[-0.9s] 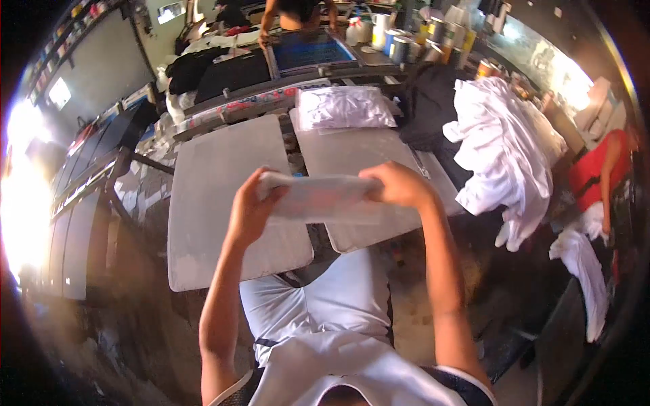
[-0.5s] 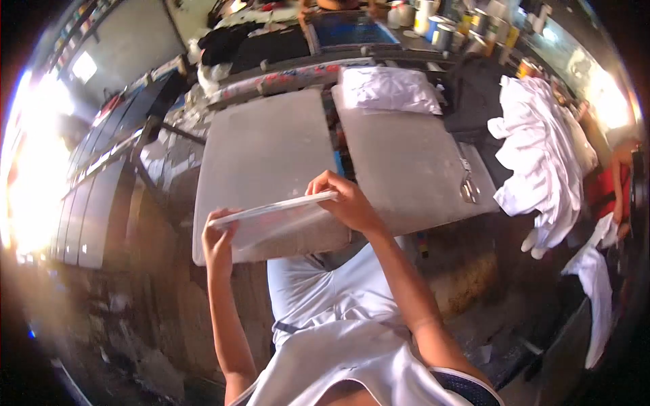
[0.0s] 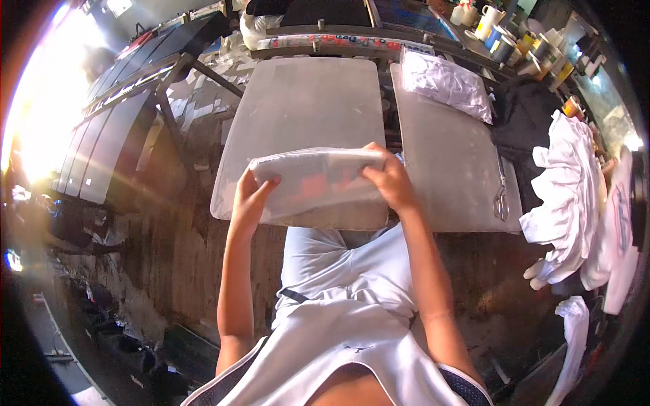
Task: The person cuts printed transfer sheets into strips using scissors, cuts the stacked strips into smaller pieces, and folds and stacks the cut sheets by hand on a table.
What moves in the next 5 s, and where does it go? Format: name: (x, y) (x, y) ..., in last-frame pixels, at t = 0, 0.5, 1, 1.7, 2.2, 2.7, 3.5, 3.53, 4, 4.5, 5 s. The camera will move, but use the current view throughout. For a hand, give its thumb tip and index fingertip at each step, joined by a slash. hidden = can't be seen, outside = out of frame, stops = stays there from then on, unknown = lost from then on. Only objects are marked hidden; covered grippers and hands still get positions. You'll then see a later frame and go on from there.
stack of cut transfer sheets: (316, 183) (309, 175) (312, 165) (322, 157) (357, 69) (456, 93) (450, 97) (450, 97) (445, 98) (458, 98) (460, 97)
plastic bag of white fabric: (447, 84) (447, 84) (447, 84) (447, 84) (454, 81) (520, 89) (549, 94) (548, 93) (542, 98) (540, 73) (547, 70)
left hand: (277, 177)/(273, 166) (268, 184)/(263, 170) (274, 191)/(270, 177) (275, 170)/(278, 161) (351, 66)/(347, 64) (439, 75)/(435, 79) (438, 79)/(433, 80) (438, 79)/(433, 80) (430, 84)/(424, 85) (437, 85)/(430, 83) (439, 89)/(433, 88)
right hand: (361, 173)/(360, 164) (347, 167)/(353, 161) (345, 178)/(339, 162) (362, 168)/(355, 152) (446, 81)/(447, 63) (539, 101)/(534, 96) (571, 102)/(568, 100) (570, 100)/(567, 99) (572, 95)/(568, 92) (561, 82)/(556, 77) (567, 87)/(563, 81)

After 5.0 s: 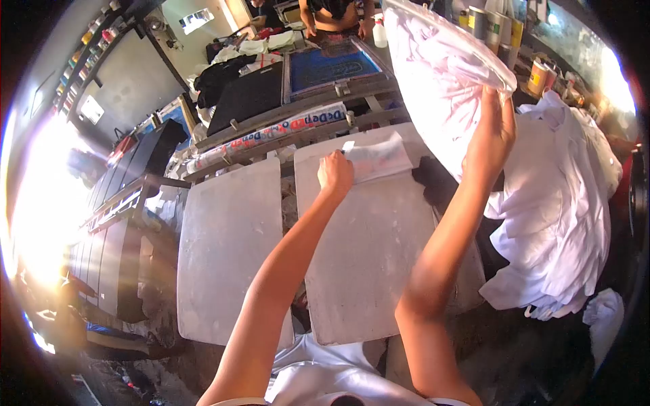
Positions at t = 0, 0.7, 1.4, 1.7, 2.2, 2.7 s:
plastic bag of white fabric: (445, 81) (447, 107) (361, 149) (339, 154) (328, 158) (314, 159)
left hand: (345, 163)/(341, 162) (350, 160)/(337, 144) (370, 188)/(357, 170) (302, 214)/(298, 201) (279, 220)/(270, 202) (276, 224)/(266, 206)
right hand: (492, 87)/(486, 76) (484, 86)/(481, 78) (348, 141)/(344, 133) (360, 130)/(350, 123) (359, 172)/(355, 161) (269, 146)/(263, 130)

